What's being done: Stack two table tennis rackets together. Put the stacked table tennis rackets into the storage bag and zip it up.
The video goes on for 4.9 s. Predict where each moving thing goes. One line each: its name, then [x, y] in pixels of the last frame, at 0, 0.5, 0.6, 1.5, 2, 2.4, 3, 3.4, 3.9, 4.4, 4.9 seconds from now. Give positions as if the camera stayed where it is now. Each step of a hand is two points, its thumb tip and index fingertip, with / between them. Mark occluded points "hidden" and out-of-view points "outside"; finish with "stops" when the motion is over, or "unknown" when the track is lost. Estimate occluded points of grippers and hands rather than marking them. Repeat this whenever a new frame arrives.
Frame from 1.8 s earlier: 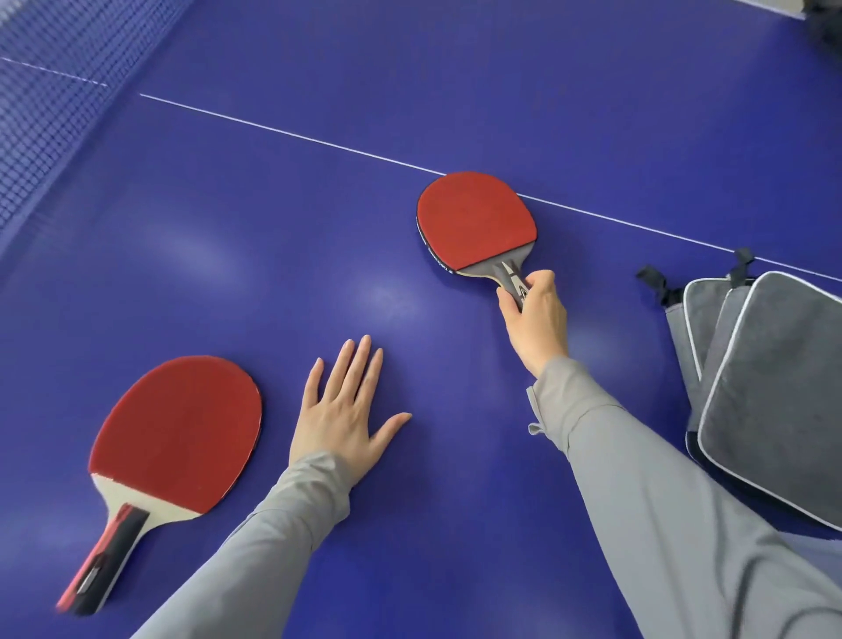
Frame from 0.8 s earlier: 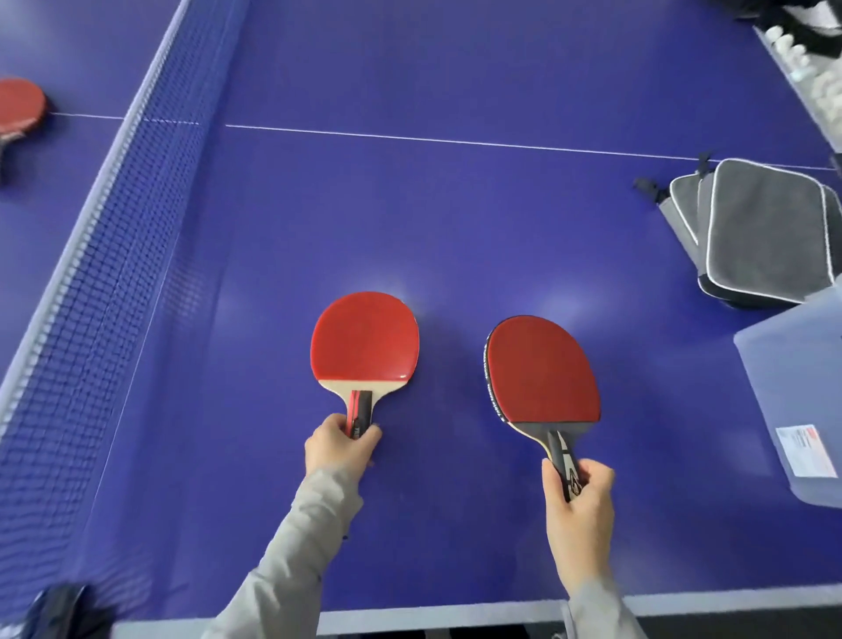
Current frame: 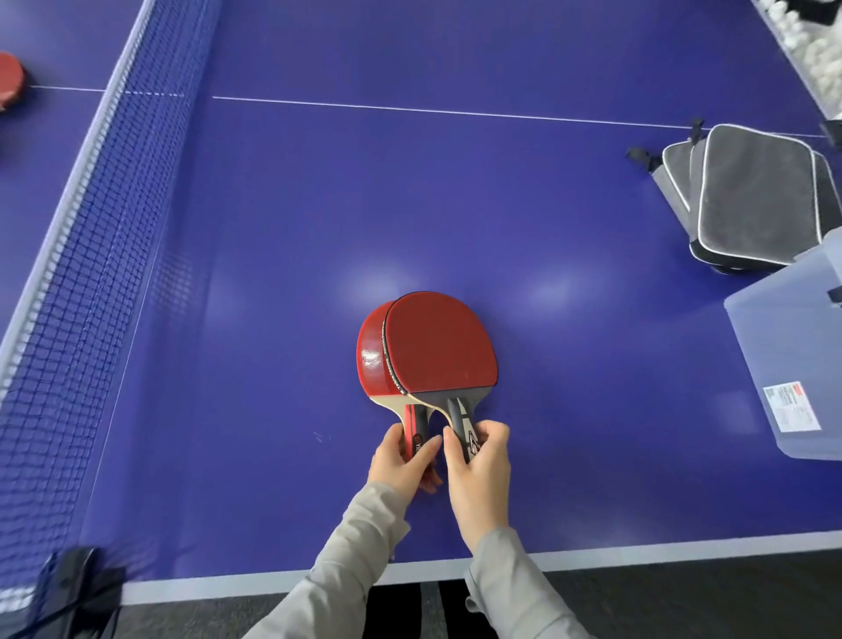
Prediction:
red table tennis racket with grey-black handle: [442, 353] [425, 351] [422, 350] [230, 380] [184, 410] [186, 412] [180, 418] stops
red table tennis racket with red-black handle: [378, 358] [367, 359] [364, 359] [154, 406] [106, 435] hidden hidden hidden hidden hidden hidden
left hand: [434, 443]/[421, 447] [423, 438]/[434, 424] [414, 426]/[436, 425] [234, 472]/[231, 476] [188, 499]/[176, 519] [184, 505]/[163, 500] [249, 490]/[205, 441] [431, 418]/[410, 351] [679, 430]/[658, 353] outside outside
right hand: [447, 427]/[470, 429] [417, 434]/[435, 430] [416, 435]/[435, 428] [462, 462]/[486, 408] [462, 461]/[485, 409] [462, 461]/[485, 409] [466, 452]/[488, 403] [535, 423]/[562, 373] [764, 466]/[794, 415] outside outside

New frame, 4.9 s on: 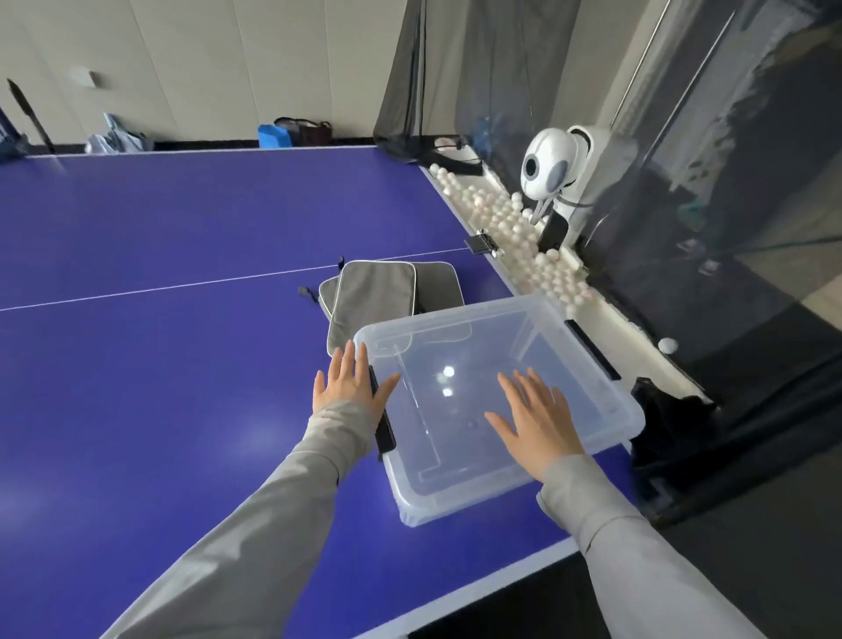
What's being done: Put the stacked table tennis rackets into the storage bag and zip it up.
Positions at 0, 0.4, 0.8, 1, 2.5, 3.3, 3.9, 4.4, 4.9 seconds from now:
grey zippered racket bag with white piping: [371, 300] [371, 300] [371, 300] [372, 305] [9, 438] outside outside outside outside
left hand: [393, 372]/[357, 338] [398, 325]/[357, 322] [392, 330]/[354, 336] [391, 332]/[355, 336] outside outside outside outside outside
right hand: [490, 407]/[503, 369] [453, 322]/[462, 294] [407, 276]/[427, 279] [396, 273]/[420, 280] [76, 350]/[91, 316] outside outside outside outside

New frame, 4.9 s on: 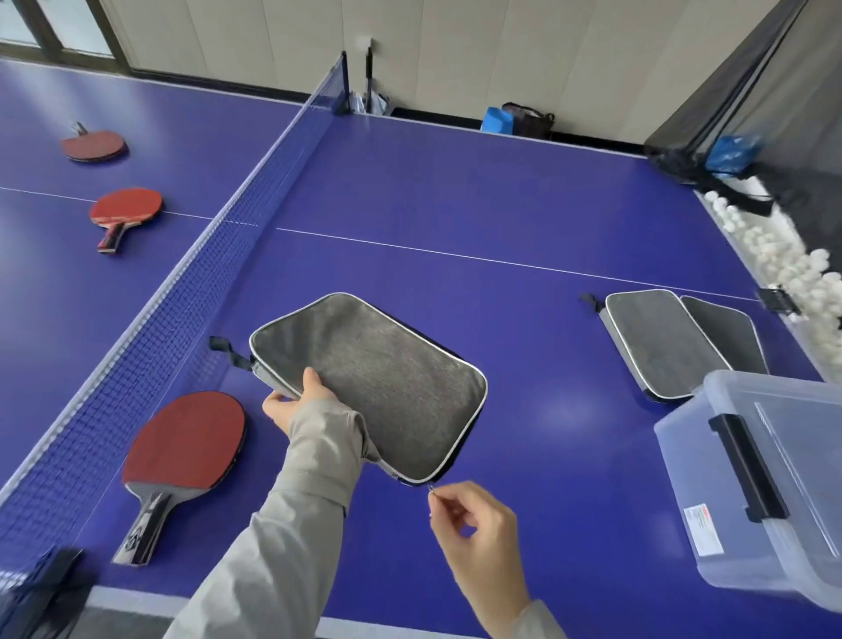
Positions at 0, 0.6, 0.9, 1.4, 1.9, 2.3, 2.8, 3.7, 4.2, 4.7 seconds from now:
red table tennis racket with grey-black handle: [182, 456] [182, 456] [182, 456] [182, 456] [182, 456] [182, 456] [182, 456] [191, 451] [357, 417] [482, 452]
red table tennis racket with red-black handle: hidden hidden hidden hidden hidden hidden hidden [137, 450] [309, 411] [440, 449]
grey zippered racket bag with white piping: [372, 385] [416, 416] [451, 431] [450, 447] [426, 469] stops
left hand: [305, 369]/[288, 387] [356, 378]/[353, 381] [412, 393]/[364, 387] [435, 440]/[436, 417] [326, 489]/[318, 461] [334, 487]/[304, 446] [307, 491]/[278, 449] [170, 514]/[143, 529] [339, 474]/[319, 483] [477, 508]/[455, 511]
right hand: [434, 498]/[431, 505] [553, 424]/[537, 415] [513, 428]/[492, 413] [478, 475]/[478, 445] [528, 511]/[531, 490] [524, 524]/[536, 482] [505, 528]/[517, 484] [502, 534]/[520, 490] [509, 537]/[522, 489] [511, 573]/[524, 521]

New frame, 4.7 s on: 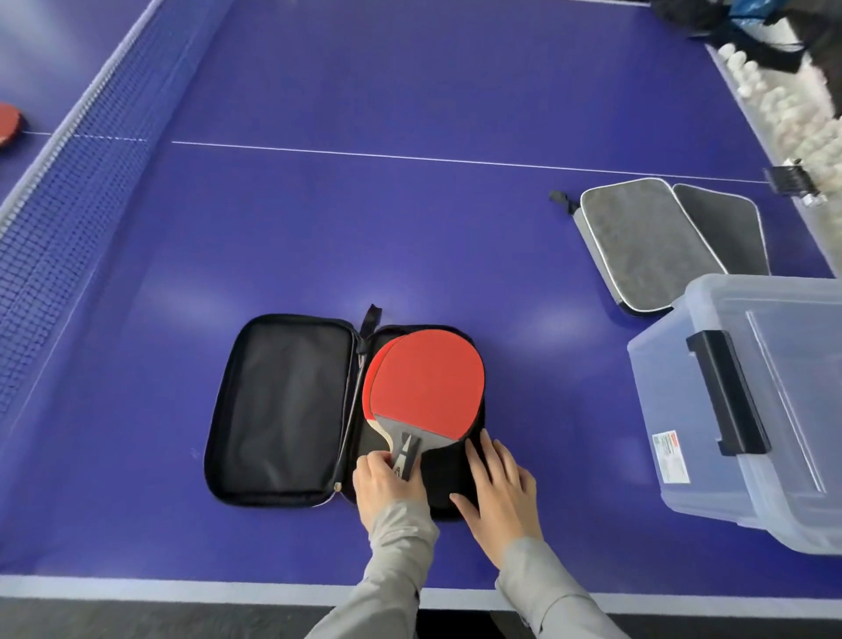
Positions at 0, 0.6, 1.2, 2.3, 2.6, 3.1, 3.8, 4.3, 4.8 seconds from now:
red table tennis racket with grey-black handle: [425, 391] [428, 390] [420, 390] [455, 397] hidden hidden hidden hidden hidden
red table tennis racket with red-black handle: [372, 394] [374, 395] [396, 471] hidden hidden hidden hidden hidden hidden
grey zippered racket bag with white piping: [345, 415] [345, 415] [345, 415] [402, 402] [422, 414] [426, 418] [416, 380] [374, 372] [377, 387]
left hand: [416, 455]/[392, 460] [440, 451]/[384, 435] [402, 429]/[370, 389] [396, 513]/[408, 451] [419, 453]/[394, 411] [403, 401]/[382, 404] [392, 377]/[356, 394] [360, 373]/[321, 395] [342, 390]/[309, 373]
right hand: [454, 518]/[471, 462] [475, 428]/[494, 397] [462, 403]/[472, 368] [470, 406]/[464, 391] [468, 421]/[484, 404] [485, 427]/[491, 394] [457, 483]/[479, 475] [443, 466]/[444, 480] [503, 404]/[506, 407]

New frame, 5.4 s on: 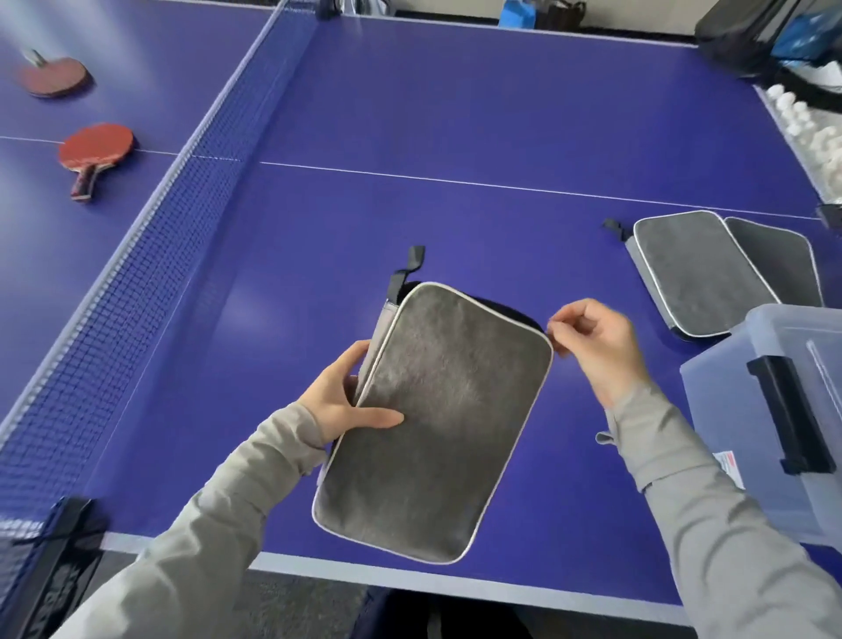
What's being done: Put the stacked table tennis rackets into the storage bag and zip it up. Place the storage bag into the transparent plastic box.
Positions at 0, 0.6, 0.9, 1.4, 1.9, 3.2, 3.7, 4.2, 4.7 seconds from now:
grey zippered racket bag with white piping: [433, 422] [369, 445] [253, 421] [205, 424] [250, 386] stops
transparent plastic box lid: [808, 402] [808, 402] [808, 402] [808, 402] [808, 402] [808, 402] [808, 402] outside outside
left hand: [403, 419]/[396, 351] [354, 435]/[356, 368] [223, 419]/[217, 381] [175, 414]/[172, 391] [207, 426]/[168, 393] outside/[818, 402] [830, 426]/[770, 369] outside/[773, 381] [825, 430]/[770, 394]
right hand: [554, 330]/[553, 325] [414, 341]/[411, 328] [431, 432]/[452, 386] [435, 489]/[464, 433] [436, 494]/[465, 435] outside outside outside outside

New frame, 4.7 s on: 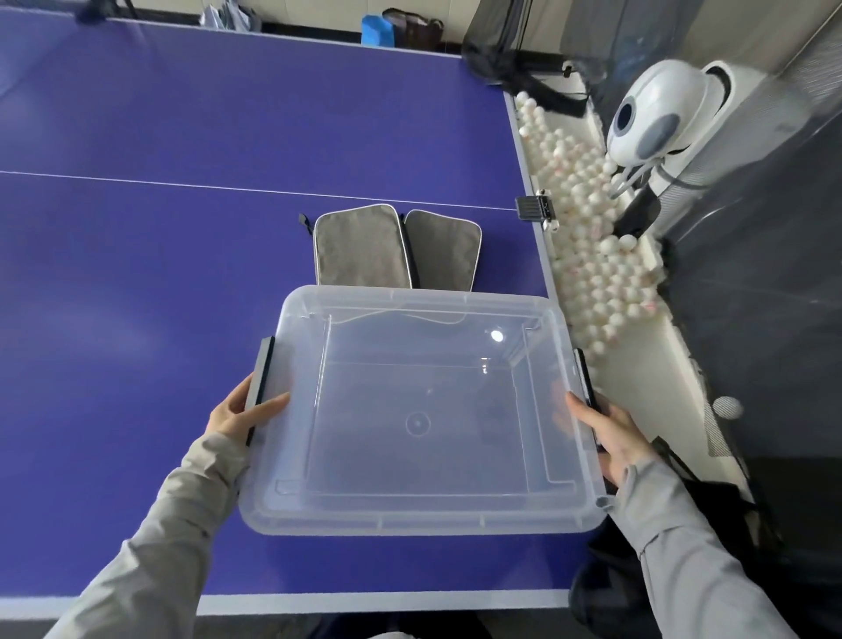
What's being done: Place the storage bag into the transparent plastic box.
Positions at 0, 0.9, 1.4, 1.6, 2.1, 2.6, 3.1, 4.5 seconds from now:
transparent plastic box lid: [424, 408] [430, 394] [375, 342] [324, 325] [178, 254] [212, 277] [212, 277] [191, 268]
left hand: [291, 402]/[282, 372] [310, 435]/[267, 398] [229, 412]/[166, 380] [154, 381]/[93, 358] outside [94, 276]/[67, 269] [106, 281]/[79, 269] outside
right hand: [562, 397]/[557, 390] [551, 434]/[586, 402] [496, 371]/[532, 339] [422, 345]/[461, 318] [216, 261]/[267, 243] [245, 280]/[284, 274] [254, 288]/[289, 280] [5, 457]/[66, 405]

